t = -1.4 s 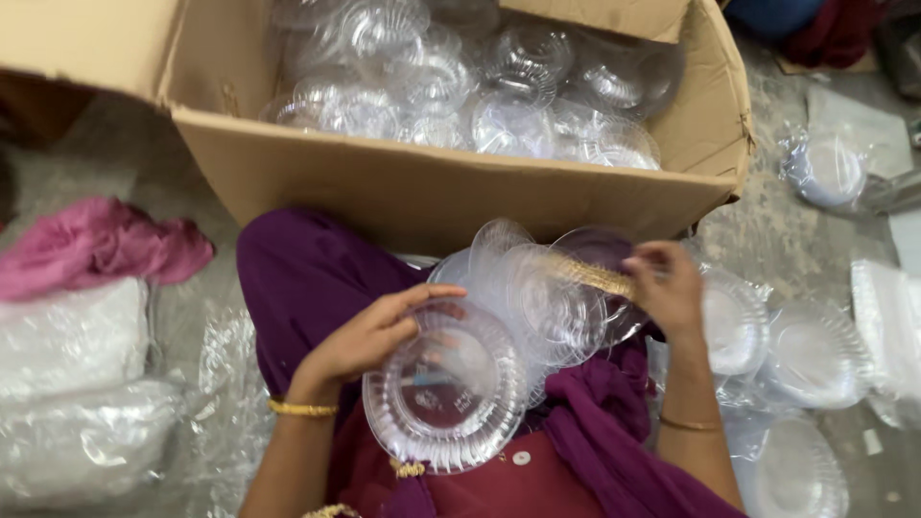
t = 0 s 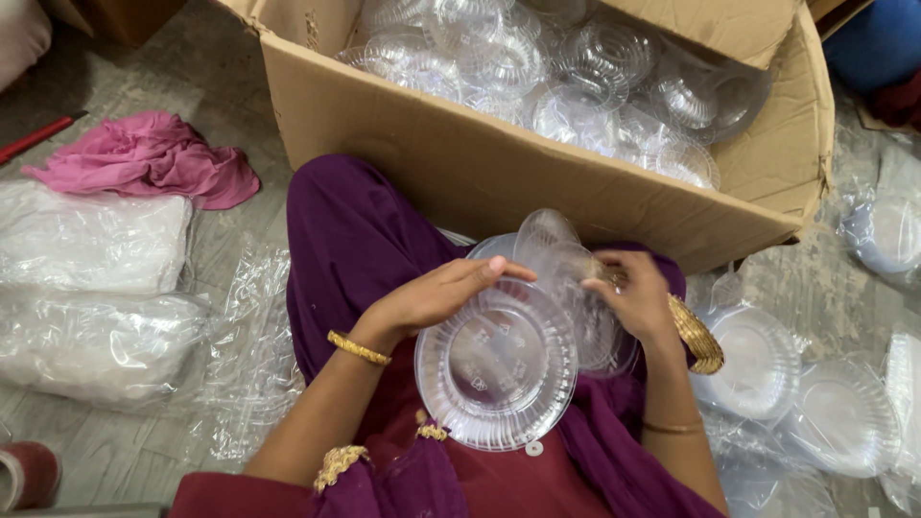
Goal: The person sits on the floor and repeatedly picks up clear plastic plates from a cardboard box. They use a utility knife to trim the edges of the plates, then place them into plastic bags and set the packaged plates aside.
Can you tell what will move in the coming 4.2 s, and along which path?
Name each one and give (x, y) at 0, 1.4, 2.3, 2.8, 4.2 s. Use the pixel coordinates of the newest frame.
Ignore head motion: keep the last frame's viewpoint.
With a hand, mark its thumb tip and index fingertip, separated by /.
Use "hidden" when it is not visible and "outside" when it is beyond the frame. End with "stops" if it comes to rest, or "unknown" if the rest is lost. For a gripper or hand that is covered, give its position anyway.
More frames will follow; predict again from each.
left hand: (498, 261)/(530, 281) (485, 249)/(523, 283) (492, 249)/(535, 270) (493, 251)/(537, 277) (507, 296)/(523, 290)
right hand: (589, 279)/(610, 251) (721, 290)/(735, 279) (612, 313)/(611, 297) (681, 281)/(696, 278) (589, 273)/(614, 248)

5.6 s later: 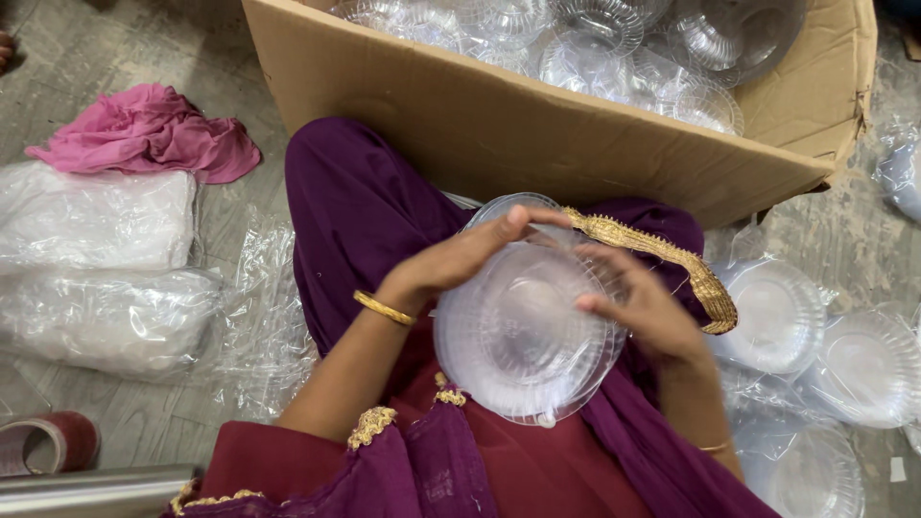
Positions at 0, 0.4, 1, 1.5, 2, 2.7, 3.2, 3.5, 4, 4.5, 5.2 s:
stack of clear plastic plates: (527, 328) (605, 357) (609, 358) (640, 329) (621, 323) (601, 339) (580, 347) (585, 350) (590, 351) (588, 357) (589, 361)
left hand: (519, 211)/(570, 228) (569, 184)/(546, 171) (505, 195)/(495, 187) (476, 195)/(448, 169) (538, 254)/(538, 240) (474, 219)/(461, 197) (560, 253)/(580, 241) (487, 202)/(477, 176) (477, 193)/(466, 192) (508, 183)/(493, 173) (464, 216)/(454, 213)
right hand: (584, 308)/(582, 262) (639, 356)/(622, 320) (639, 363)/(630, 327) (662, 345)/(659, 306) (649, 341)/(650, 299) (640, 344)/(640, 306) (626, 350)/(609, 306) (626, 351)/(610, 313) (631, 356)/(625, 314) (629, 360)/(617, 318) (630, 368)/(615, 337)

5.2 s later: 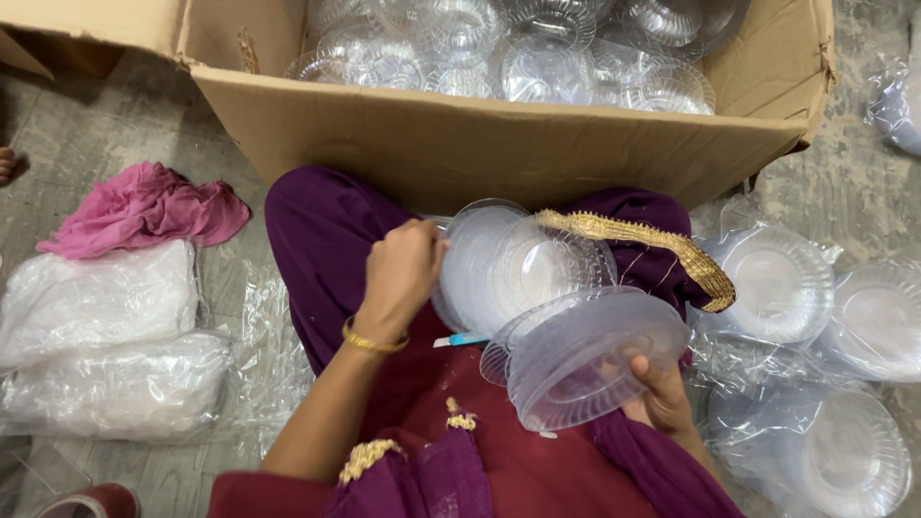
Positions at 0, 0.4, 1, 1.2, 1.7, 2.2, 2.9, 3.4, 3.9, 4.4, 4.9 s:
stack of clear plastic plates: (596, 358) (595, 362) (604, 351) (609, 354) (646, 306) (563, 302) (545, 311) (596, 305) (544, 327) (603, 300) (542, 310)
clear plastic plate: hidden hidden hidden hidden hidden hidden hidden hidden (450, 215) (385, 211) hidden
left hand: (447, 235)/(437, 234) (512, 288)/(514, 277) (443, 219)/(420, 220) (457, 230)/(444, 226) (336, 147)/(329, 143) (442, 223)/(417, 192) (455, 232)/(478, 224) (379, 201)/(374, 192) (479, 240)/(500, 252) (393, 225)/(347, 167) (463, 241)/(486, 231)
right hand: (638, 360)/(619, 330) (645, 367)/(626, 327) (647, 351)/(617, 331) (652, 362)/(621, 324) (679, 318)/(648, 282) (615, 294)/(599, 264) (601, 300)/(594, 269) (646, 303)/(622, 285) (595, 314)/(597, 277) (650, 302)/(626, 281) (596, 302)/(582, 275)

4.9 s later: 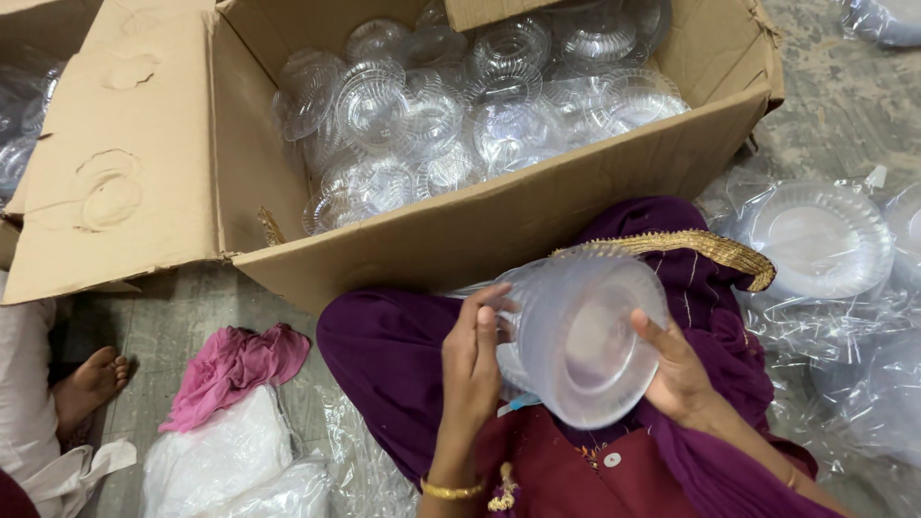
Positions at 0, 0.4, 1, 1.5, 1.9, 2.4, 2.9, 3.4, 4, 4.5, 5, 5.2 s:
stack of clear plastic plates: (593, 340) (638, 318) (703, 284) (648, 318) (633, 372) (638, 345) (715, 305) (662, 347) (644, 384) (637, 403) (657, 431) (637, 409)
clear plastic plate: hidden hidden hidden (518, 276) (497, 271) hidden hidden hidden hidden hidden hidden hidden
left hand: (488, 310)/(508, 291) (482, 311)/(474, 306) (433, 299)/(431, 297) (458, 281)/(457, 271) (423, 294)/(419, 281) (531, 311)/(535, 298) (448, 295)/(440, 290) (522, 311)/(489, 278) (445, 288)/(444, 282) (554, 327)/(583, 309) (606, 397)/(630, 327) (596, 347)/(621, 292)
right hand: (640, 317)/(619, 292) (680, 306)/(657, 279) (762, 287)/(734, 274) (695, 303)/(669, 275) (673, 331)/(638, 312) (685, 314)/(661, 280) (770, 303)/(710, 267) (710, 314)/(680, 304) (699, 337)/(652, 327) (677, 374)/(662, 321) (702, 441)/(702, 354) (682, 399)/(666, 340)

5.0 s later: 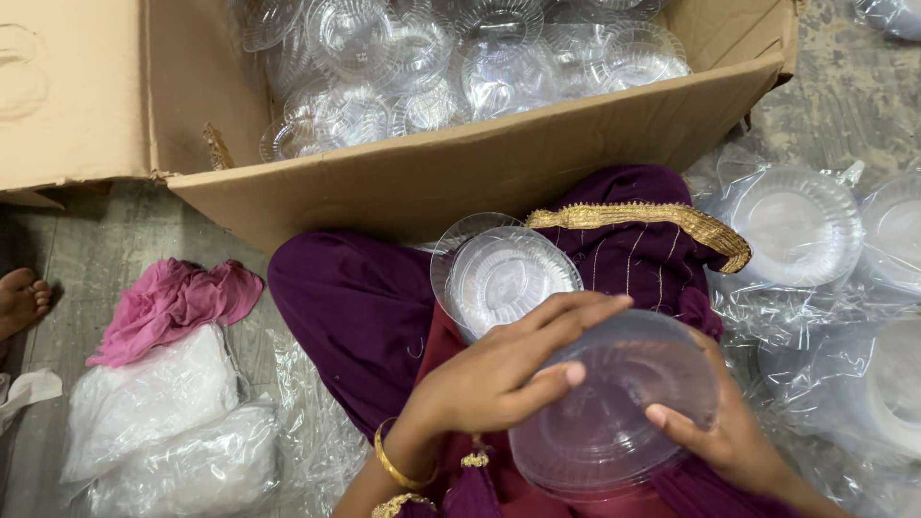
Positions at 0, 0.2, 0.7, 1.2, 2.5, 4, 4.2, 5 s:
stack of clear plastic plates: (614, 401) (597, 378) (649, 343) (637, 329) (635, 300) stops
clear plastic bag: hidden hidden hidden hidden (492, 248) (580, 270) (497, 242) (515, 217)
left hand: (572, 367)/(605, 298) (567, 315)/(599, 262) (401, 220)/(391, 226) (449, 242)/(445, 249) (480, 212)/(458, 236) (531, 275)/(530, 245) (454, 231)/(452, 250) (485, 255)/(443, 203)
right hand: (654, 412)/(665, 330) (639, 371)/(631, 313) (682, 341)/(660, 298) (666, 329)/(645, 301) (681, 286)/(718, 232) (565, 270)/(546, 266) (607, 246)/(566, 220) (582, 264)/(571, 266)

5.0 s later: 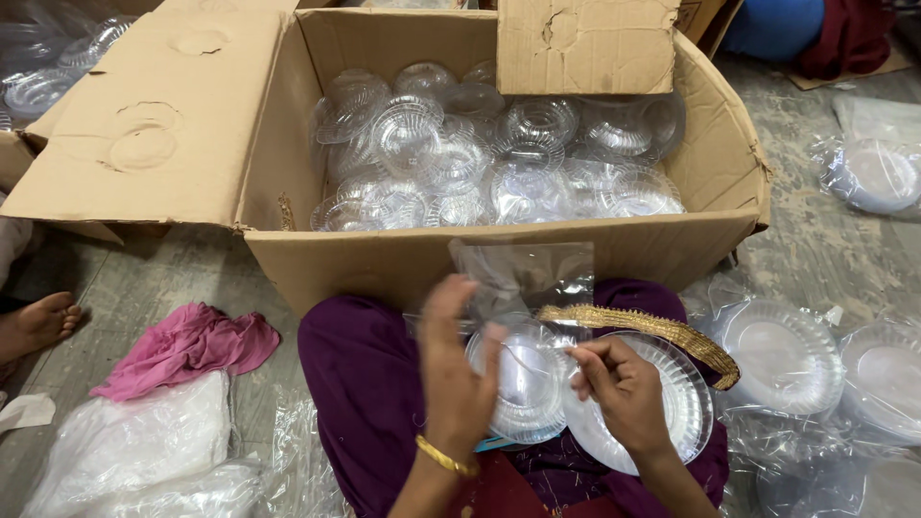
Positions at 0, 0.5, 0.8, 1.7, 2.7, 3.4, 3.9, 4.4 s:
clear plastic bag: (525, 309) (582, 333) (525, 302) (511, 309) (511, 315) (508, 312) (514, 312) (531, 310)
left hand: (499, 338)/(469, 286) (499, 400)/(534, 366) (430, 348)/(445, 302) (519, 365)/(543, 341) (492, 395)/(504, 351) (515, 385)/(521, 372) (473, 341)/(492, 323) (516, 355)/(501, 296)
right hand: (584, 362)/(573, 363) (628, 355)/(577, 316) (616, 336)/(600, 333) (590, 340)/(593, 373) (620, 358)/(593, 354) (594, 339)/(601, 329) (621, 388)/(585, 359) (648, 382)/(669, 351)

